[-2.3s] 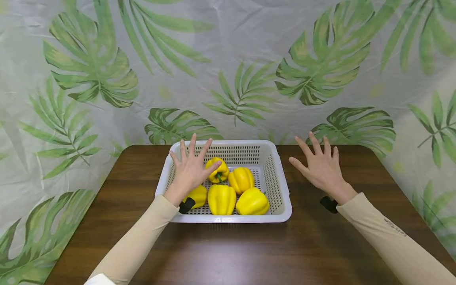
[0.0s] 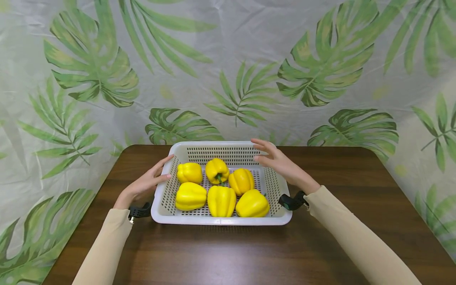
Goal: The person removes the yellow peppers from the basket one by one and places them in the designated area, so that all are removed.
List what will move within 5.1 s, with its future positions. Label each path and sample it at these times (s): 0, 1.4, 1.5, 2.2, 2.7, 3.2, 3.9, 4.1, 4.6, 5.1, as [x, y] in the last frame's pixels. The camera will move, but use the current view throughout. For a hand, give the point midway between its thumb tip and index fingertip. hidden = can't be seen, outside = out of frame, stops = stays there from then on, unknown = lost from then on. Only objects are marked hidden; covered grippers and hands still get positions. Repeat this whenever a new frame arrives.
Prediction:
small yellow bell pepper: [241, 181] [241, 181] [241, 181] [243, 179] [244, 172] [249, 166] [268, 156] [273, 156] [285, 155] [296, 157]
right hand: [256, 149] [241, 174] [241, 175] [243, 172] [245, 164] [253, 156] [273, 147] [278, 147] [291, 147] [302, 149]

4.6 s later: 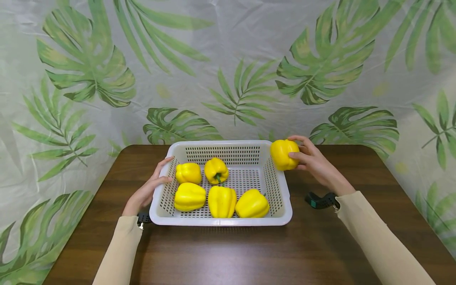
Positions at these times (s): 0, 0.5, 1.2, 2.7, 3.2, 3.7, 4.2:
small yellow bell pepper: [284, 154] [295, 157] [297, 168] [298, 173] stops
right hand: [290, 146] [302, 148] [303, 159] [306, 161] [311, 156] [307, 151] [293, 151]

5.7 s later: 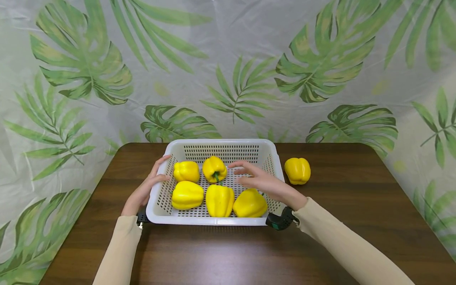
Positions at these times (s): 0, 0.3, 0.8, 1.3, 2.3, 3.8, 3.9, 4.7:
tapered yellow bell pepper: [219, 200] [219, 200] [219, 200] [222, 200] [221, 190] [253, 164] [255, 163] [283, 160]
right hand: [235, 173] [229, 180] [224, 185] [222, 190] [222, 181] [258, 153] [263, 153] [290, 149]

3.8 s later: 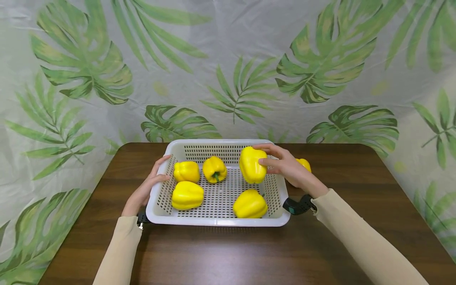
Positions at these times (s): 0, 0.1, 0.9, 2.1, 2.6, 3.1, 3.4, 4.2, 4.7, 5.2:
tapered yellow bell pepper: [253, 165] [256, 164] [284, 160] [320, 162] [327, 164] [325, 168] [322, 170] stops
right hand: [258, 154] [263, 153] [290, 149] [325, 151] [333, 154] [329, 158] [326, 160] [327, 161] [335, 157] [325, 155]

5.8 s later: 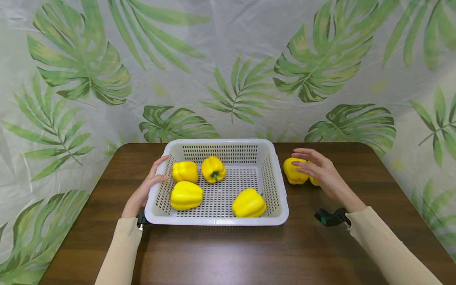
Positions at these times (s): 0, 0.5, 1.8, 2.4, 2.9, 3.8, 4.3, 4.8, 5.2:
large yellow bell pepper: [249, 203] [249, 203] [249, 203] [246, 202] [242, 202] [237, 201] [237, 193] [242, 186] [250, 181]
right hand: [299, 156] [276, 163] [245, 193] [246, 193] [244, 195] [240, 192] [242, 183] [248, 176] [257, 172]

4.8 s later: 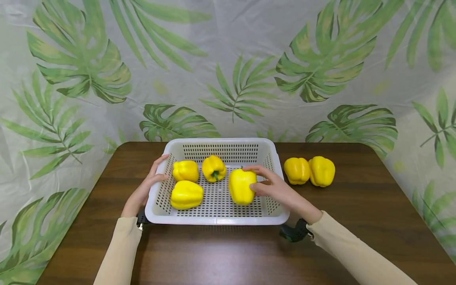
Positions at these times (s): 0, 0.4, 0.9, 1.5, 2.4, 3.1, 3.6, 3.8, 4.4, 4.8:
large yellow bell pepper: [243, 186] [251, 181] [260, 177] [277, 171] [302, 167] [326, 165] [342, 163] [346, 163] [354, 165] [352, 170]
right hand: [249, 176] [258, 172] [268, 168] [288, 160] [314, 155] [339, 155] [354, 155] [358, 155] [364, 157] [362, 161]

